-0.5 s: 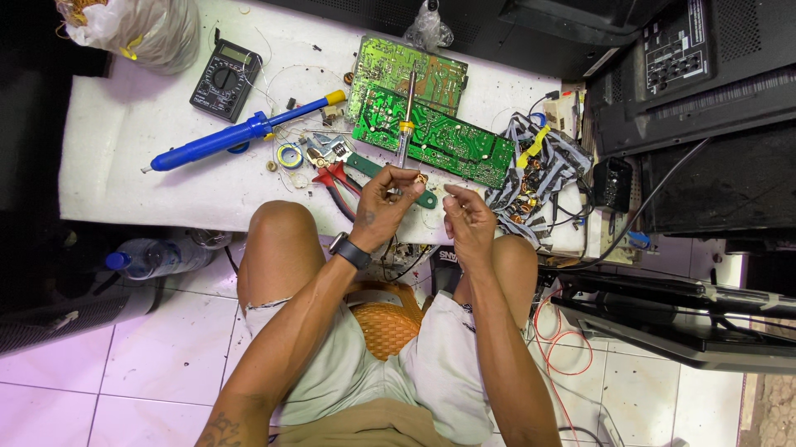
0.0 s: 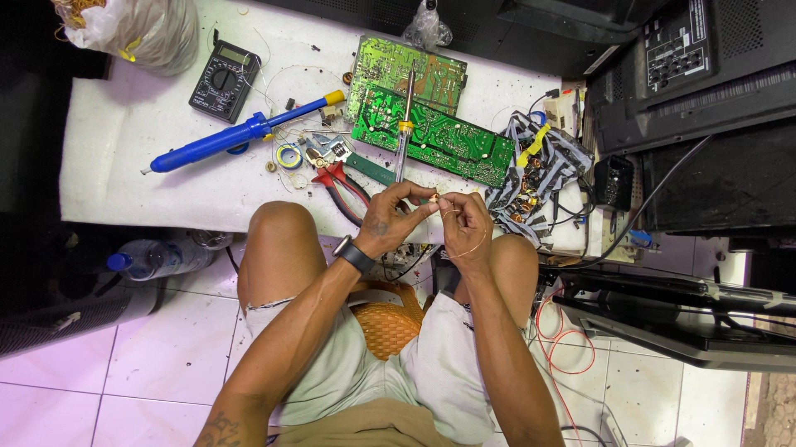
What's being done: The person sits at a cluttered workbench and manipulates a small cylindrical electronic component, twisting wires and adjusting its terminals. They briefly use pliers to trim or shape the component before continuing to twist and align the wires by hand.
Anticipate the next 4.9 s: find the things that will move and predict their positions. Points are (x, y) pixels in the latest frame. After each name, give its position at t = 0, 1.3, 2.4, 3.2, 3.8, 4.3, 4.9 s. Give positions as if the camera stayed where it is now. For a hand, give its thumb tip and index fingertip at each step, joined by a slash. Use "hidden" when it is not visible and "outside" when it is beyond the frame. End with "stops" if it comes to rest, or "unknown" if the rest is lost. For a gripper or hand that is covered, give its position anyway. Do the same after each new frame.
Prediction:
small copper-wound toroid coil: (434, 197) (433, 198) (414, 177) (420, 181) (424, 185) (427, 188) (397, 164)
thin copper wire strand: (478, 238) (478, 244) (438, 212) (454, 216) (432, 217) (434, 215) (433, 207)
left hand: (436, 205)/(434, 190) (434, 204)/(431, 191) (417, 182)/(411, 171) (422, 187)/(417, 175) (426, 192)/(422, 179) (428, 195)/(424, 184) (397, 165)/(394, 156)
right hand: (441, 200)/(442, 197) (440, 200)/(439, 199) (451, 198)/(457, 183) (453, 197)/(454, 188) (433, 204)/(441, 182) (430, 208)/(427, 207) (439, 207)/(441, 210)

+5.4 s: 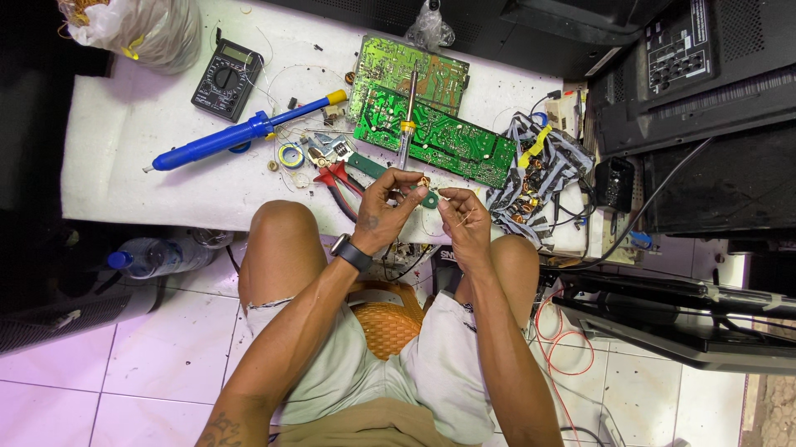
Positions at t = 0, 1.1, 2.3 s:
small copper-wound toroid coil: (423, 181) (433, 197) (435, 193)
thin copper wire strand: (438, 211) (477, 232) (464, 227)
left hand: (426, 190)/(421, 177) (436, 204)/(433, 190) (437, 202)/(434, 186)
right hand: (440, 201)/(442, 191) (441, 203)/(446, 202) (443, 202)/(449, 206)

